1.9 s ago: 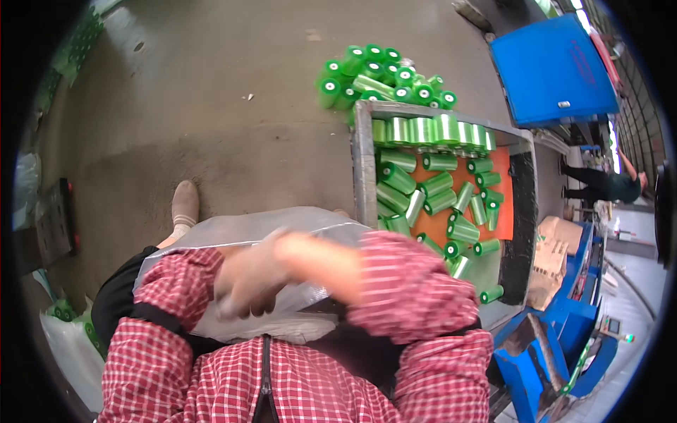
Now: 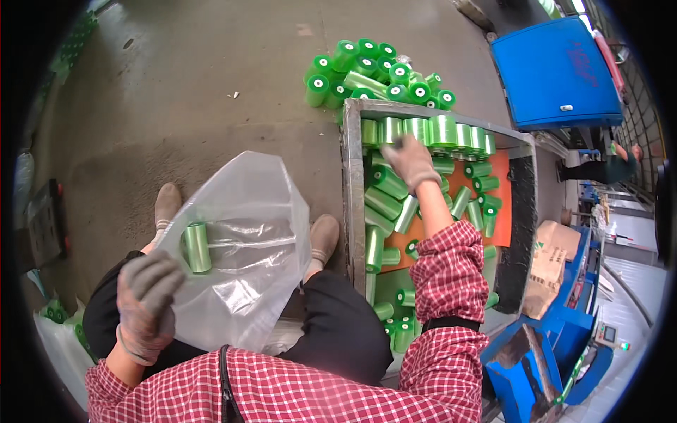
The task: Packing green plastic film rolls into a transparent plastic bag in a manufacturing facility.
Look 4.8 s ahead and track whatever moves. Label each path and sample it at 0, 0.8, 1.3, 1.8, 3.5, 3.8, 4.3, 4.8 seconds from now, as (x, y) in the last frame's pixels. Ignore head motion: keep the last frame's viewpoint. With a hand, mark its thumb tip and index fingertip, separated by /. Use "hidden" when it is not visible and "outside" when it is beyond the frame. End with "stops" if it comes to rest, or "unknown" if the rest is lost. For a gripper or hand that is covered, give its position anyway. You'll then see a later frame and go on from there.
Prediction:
transparent plastic bag: (241, 249) (221, 278) (189, 272) (213, 256) (212, 253) (243, 263) stops
green film roll: (389, 161) (445, 279) (238, 257) (215, 243) stops
green film roll: hidden hidden hidden (404, 210) hidden hidden hidden (292, 241)
green film roll: hidden hidden hidden (379, 255) (379, 255) (383, 246) (232, 250) (268, 239)
green film roll: hidden hidden hidden hidden (364, 286) (364, 286) (364, 280) (466, 321)
left hand: (164, 295)/(177, 277) (172, 288)/(167, 265) (157, 305)/(148, 279) (197, 313)/(188, 273) (278, 246)/(277, 233) (362, 235)/(383, 193) (262, 273)/(252, 209) (269, 266)/(258, 259)
right hand: (384, 151)/(395, 144) (463, 276)/(437, 249) (221, 252)/(242, 240) (385, 220)/(392, 210) (396, 244)/(405, 237) (398, 237)/(398, 236) (354, 284)/(373, 270) (495, 327)/(451, 283)

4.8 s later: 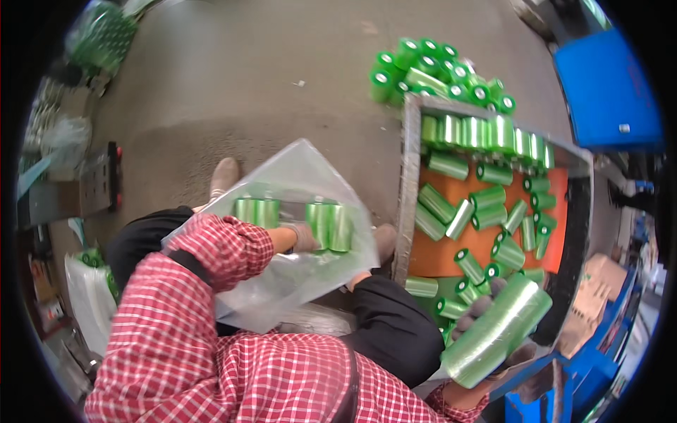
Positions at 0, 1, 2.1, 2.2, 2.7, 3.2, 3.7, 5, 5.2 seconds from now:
transparent plastic bag: (288, 233) (270, 231) (265, 227) (258, 223) (264, 229) (267, 229) (284, 235) (267, 250) (267, 250)
green film roll: (495, 330) (295, 226) (295, 226) (295, 226) (295, 226) (295, 226) (295, 226) hidden hidden
green film roll: (529, 272) (529, 272) (529, 272) (529, 272) (529, 272) (528, 278) (512, 313) hidden hidden
left hand: (316, 250)/(307, 243) (212, 269)/(223, 224) (235, 250)/(236, 244) (225, 247)/(227, 239) (249, 244)/(247, 237) (253, 250)/(249, 242) (273, 315)/(276, 280) (458, 207)/(439, 144) (467, 201)/(461, 148)
right hand: (523, 343)/(488, 288) (356, 258)/(380, 216) (435, 274)/(434, 266) (451, 273)/(451, 271) (483, 284)/(480, 293) (527, 268)/(517, 276) (532, 323)/(505, 270) (456, 180)/(447, 171) (409, 197)/(418, 198)

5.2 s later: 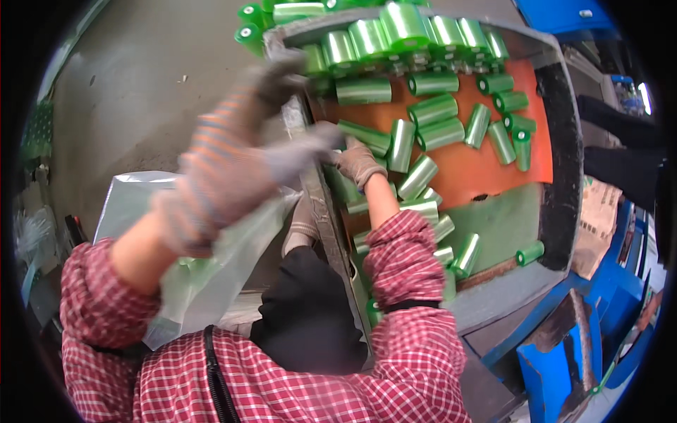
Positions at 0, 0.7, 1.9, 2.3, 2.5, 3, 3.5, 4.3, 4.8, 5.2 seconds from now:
transparent plastic bag: (196, 264) (196, 264) (199, 234) (196, 240) (193, 239) (204, 234) (195, 231) (172, 247) (178, 254) (163, 279)
green film roll: (344, 180) (130, 277) hidden (237, 223) (237, 223) (237, 223) (237, 223) hidden hidden hidden
green film roll: hidden (405, 211) (202, 237) (195, 236) (195, 236) (195, 236) (195, 236) hidden hidden hidden
green film roll: hidden (315, 189) hidden (351, 134) (352, 127) (185, 293) (188, 244) hidden hidden hidden
green film roll: hidden hidden hidden hidden hidden hidden hidden hidden (398, 293) (107, 328)
left hand: (315, 135)/(287, 65) (177, 317)/(157, 203) (188, 316)/(191, 310) (184, 282)/(184, 267) (187, 279)/(190, 264) (217, 315)/(222, 305) (172, 272)/(166, 242) (181, 329)/(177, 314) (182, 331)/(181, 320) (105, 271)/(90, 241)
right hand: (320, 145)/(338, 142) (403, 219)/(401, 192) (187, 226)/(204, 210) (347, 140)/(359, 119) (355, 138)/(366, 124) (211, 241)/(223, 207) (238, 243)/(247, 199) (343, 217)/(347, 224) (375, 276)/(387, 243) (142, 286)/(178, 256)

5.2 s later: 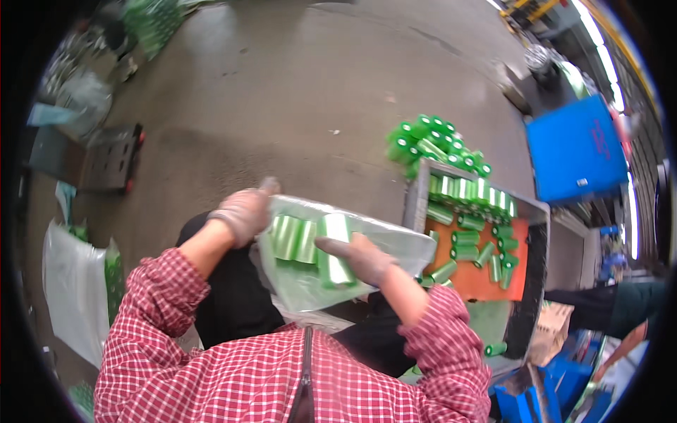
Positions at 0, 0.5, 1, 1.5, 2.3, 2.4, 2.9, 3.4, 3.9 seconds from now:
transparent plastic bag: (333, 254) (321, 257) (377, 224) (344, 245) (349, 245) (359, 263) stops
green film roll: (335, 250) (293, 226) (349, 209) hidden hidden hidden hidden hidden hidden
green film roll: (431, 248) (431, 248) (442, 244) (346, 246) hidden hidden hidden hidden hidden
green film roll: hidden hidden hidden hidden hidden (463, 300) (442, 297) (461, 256) (314, 271)
left hand: (268, 210)/(268, 178) (260, 226)/(273, 198) (351, 236)/(355, 215) (354, 332)/(357, 327) (264, 238)/(283, 204) (275, 244)/(293, 210) (327, 217)/(346, 197) (476, 274)/(472, 236) (326, 257)/(313, 241)
right hand: (326, 247)/(341, 248) (303, 214)/(303, 224) (430, 251)/(445, 248) (345, 234)/(351, 241) (407, 276)/(418, 245) (491, 259)/(489, 256) (433, 294)/(441, 301) (433, 274)/(439, 285) (440, 287)/(437, 294)

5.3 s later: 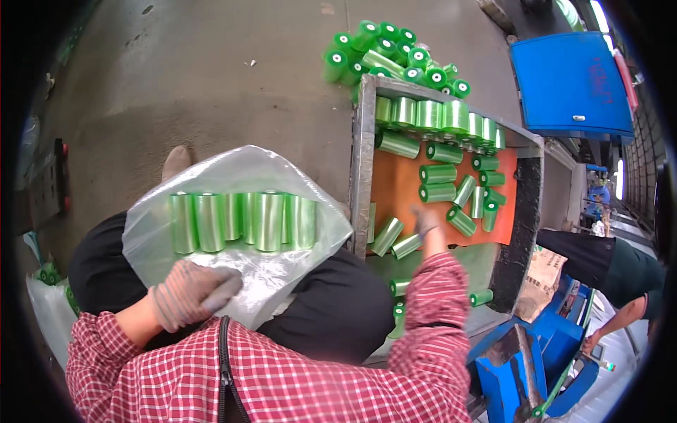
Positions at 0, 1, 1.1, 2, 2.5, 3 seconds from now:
transparent plastic bag: (241, 227) (250, 220) (254, 219) (215, 244) (243, 240) (263, 223)
green film roll: (407, 245) (274, 212) (275, 212) hidden hidden hidden
green film roll: hidden hidden hidden (368, 221) (457, 295) (197, 224)
left hand: (240, 292)/(242, 285) (226, 276)/(223, 272) (221, 268)/(217, 265) (298, 253)/(298, 206) (232, 334)/(234, 302) (159, 240)/(143, 203)
right hand: (420, 210)/(426, 207) (240, 224)/(265, 190) (243, 235)/(263, 194) (376, 200)/(380, 218) (484, 300)/(452, 264) (184, 210)/(225, 202)

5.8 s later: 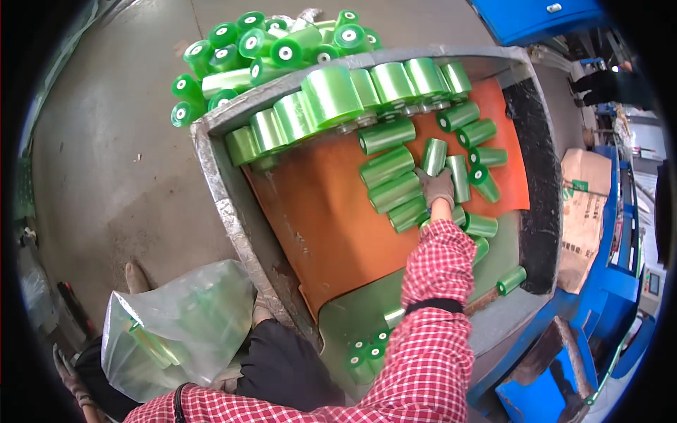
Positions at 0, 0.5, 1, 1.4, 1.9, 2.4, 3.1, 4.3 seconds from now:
transparent plastic bag: (178, 328) (178, 328) (193, 300) (216, 265) (193, 286) (195, 295) (178, 300) (177, 311)
green film roll: (386, 135) (393, 148) outside (173, 355) (163, 365) hidden hidden hidden
right hand: (418, 173)/(442, 177) (382, 160)/(386, 135) (433, 365)/(374, 317) (173, 314)/(200, 280) (244, 340)/(245, 303) (243, 336)/(245, 333) (258, 350)/(268, 364) (206, 406)/(230, 419)

